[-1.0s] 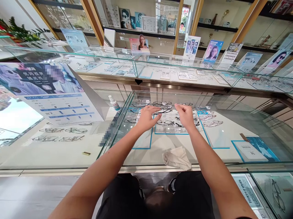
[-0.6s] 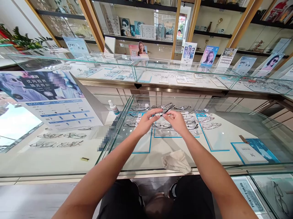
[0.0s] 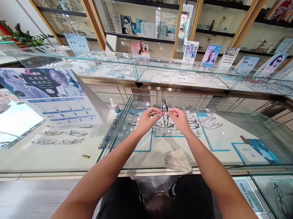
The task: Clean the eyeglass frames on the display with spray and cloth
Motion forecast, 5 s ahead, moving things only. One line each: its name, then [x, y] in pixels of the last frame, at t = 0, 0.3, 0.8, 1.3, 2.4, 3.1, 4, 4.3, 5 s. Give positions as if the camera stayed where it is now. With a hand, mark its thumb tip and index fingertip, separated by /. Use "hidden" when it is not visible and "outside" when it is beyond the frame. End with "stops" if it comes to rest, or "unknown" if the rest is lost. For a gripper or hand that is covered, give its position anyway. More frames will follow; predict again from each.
black-framed eyeglasses: [165, 113] [164, 113] [163, 112] [160, 110] [159, 108] [163, 113] [164, 109] [164, 111] [161, 109]
left hand: [162, 114]/[161, 113] [163, 114]/[158, 114] [162, 112]/[160, 114] [152, 106]/[151, 108] [158, 110]/[157, 111] [157, 110]/[156, 112] [157, 109]/[155, 113] [159, 111]/[157, 114] [156, 108]/[153, 112]
right hand: [167, 112]/[168, 115] [166, 113]/[167, 115] [166, 112]/[167, 114] [172, 111]/[173, 114] [162, 118]/[158, 111] [173, 110]/[173, 106] [180, 106]/[180, 107] [181, 106]/[181, 107] [182, 105]/[182, 105]

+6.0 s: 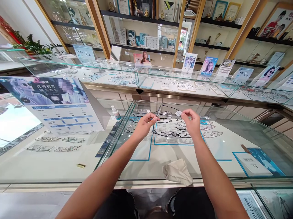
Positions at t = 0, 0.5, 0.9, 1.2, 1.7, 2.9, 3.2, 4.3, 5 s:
black-framed eyeglasses: [163, 117] [166, 120] [168, 123] [165, 118] [164, 119] [171, 118] [172, 119] [166, 120] [175, 115]
small spray bottle: [116, 114] [116, 114] [116, 114] [116, 114] [116, 114] [123, 108] [136, 119] [147, 119] [137, 115]
left hand: [158, 117]/[156, 121] [160, 118]/[158, 122] [162, 122]/[160, 125] [160, 119]/[158, 122] [162, 122]/[163, 123] [120, 102]/[126, 109] [122, 106]/[136, 125] [150, 116]/[150, 131] [134, 106]/[140, 120]
right hand: [182, 113]/[181, 116] [181, 116]/[181, 110] [181, 116]/[179, 112] [175, 119]/[173, 119] [160, 126]/[160, 123] [171, 119]/[169, 119] [170, 120]/[169, 120] [165, 124]/[165, 128] [175, 116]/[174, 119]

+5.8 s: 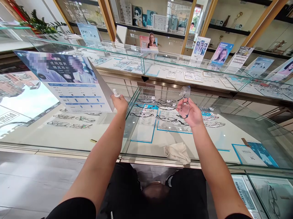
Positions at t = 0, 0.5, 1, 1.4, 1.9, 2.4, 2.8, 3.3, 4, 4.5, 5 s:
black-framed eyeglasses: [185, 102] [188, 102] [190, 101] [187, 100] [187, 101] [186, 102] [184, 103] [187, 102] [182, 101] [171, 108] [167, 111]
cream cleaning cloth: [177, 153] [177, 153] [177, 153] [180, 151] [175, 134] [167, 113] [167, 110] [171, 110] [163, 104] [165, 101] [165, 102]
left hand: [121, 97]/[118, 95] [122, 95]/[112, 90] [162, 107]/[162, 108] [173, 156]/[174, 151] [175, 123]/[171, 125] [166, 111]/[170, 107] [166, 111]/[170, 105] [167, 109]/[170, 106] [160, 100]/[158, 99] [162, 107]/[162, 107] [165, 103]/[160, 100]
right hand: [187, 99]/[186, 102] [191, 100]/[190, 102] [193, 97]/[191, 102] [190, 96]/[187, 102] [190, 97]/[188, 102] [189, 99]/[187, 103] [187, 101]/[185, 105] [190, 100]/[188, 102] [184, 102]/[182, 104] [168, 109]/[167, 112] [163, 112]/[163, 116]

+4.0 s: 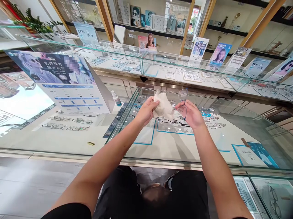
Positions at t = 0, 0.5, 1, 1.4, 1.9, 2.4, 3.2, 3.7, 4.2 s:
black-framed eyeglasses: [183, 103] [171, 110] [167, 113] [167, 114] [166, 114] [164, 110] [168, 110] [168, 110] [171, 105]
left hand: [160, 101]/[158, 101] [162, 108]/[162, 109] [165, 105]/[160, 102] [165, 106]/[166, 108] [164, 104]/[164, 110] [160, 101]/[163, 105] [164, 103]/[165, 104] [166, 106]/[166, 104] [172, 103]/[168, 100]
right hand: [185, 103]/[183, 106] [169, 110]/[168, 114] [164, 113]/[164, 118] [164, 114]/[163, 119] [163, 113]/[160, 118] [177, 106]/[169, 109] [167, 112]/[166, 114] [167, 112]/[165, 115] [168, 107]/[166, 112]

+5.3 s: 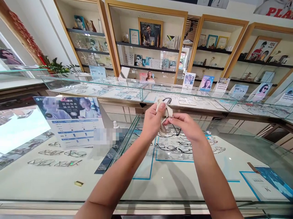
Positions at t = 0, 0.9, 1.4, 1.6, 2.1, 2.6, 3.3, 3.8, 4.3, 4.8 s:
black-framed eyeglasses: [171, 116] [174, 112] [170, 113] [175, 110] [180, 108] [178, 105] [178, 103] [173, 104] [173, 103] [175, 105]
cream cleaning cloth: [163, 114] [167, 116] [162, 116] [166, 113] [166, 118] [171, 123] [173, 120] [167, 117] [167, 114] [171, 118]
left hand: [165, 103]/[167, 112] [173, 111]/[174, 108] [161, 99]/[168, 109] [160, 98]/[166, 105] [167, 104]/[169, 113] [176, 111]/[174, 123] [181, 114]/[180, 117] [171, 106]/[174, 112] [170, 107]/[172, 112] [172, 108]/[176, 110]
right hand: [167, 118]/[165, 124] [175, 112]/[173, 118] [168, 114]/[166, 120] [175, 111]/[173, 115] [181, 107]/[179, 108] [176, 107]/[174, 108] [178, 105]/[175, 107] [173, 108]/[170, 111] [172, 110]/[168, 110] [174, 108]/[171, 111]

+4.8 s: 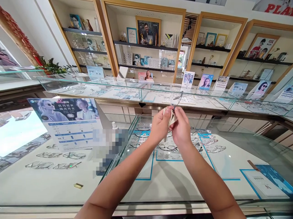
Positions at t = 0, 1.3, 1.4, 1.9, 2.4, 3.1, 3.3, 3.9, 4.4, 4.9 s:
black-framed eyeglasses: [174, 105] [178, 103] [179, 103] [179, 102] [179, 102] [188, 107] [195, 104] [192, 104] [187, 108] [176, 119]
cream cleaning cloth: [170, 118] [172, 119] [175, 119] [178, 117] [178, 120] [171, 116] [174, 118] [178, 187] [179, 182] [179, 182]
left hand: [172, 108]/[176, 110] [177, 112]/[175, 116] [180, 116]/[177, 117] [182, 117]/[179, 117] [178, 113]/[177, 118] [167, 105]/[168, 114] [173, 108]/[171, 120] [195, 193]/[193, 182] [159, 111]/[155, 104] [172, 124]/[167, 103]
right hand: [174, 108]/[170, 112] [175, 107]/[171, 107] [177, 107]/[172, 107] [178, 105]/[173, 106] [178, 105]/[173, 107] [193, 101]/[188, 100] [202, 97]/[195, 99] [196, 103]/[189, 111] [189, 107]/[184, 117] [179, 117]/[178, 127]

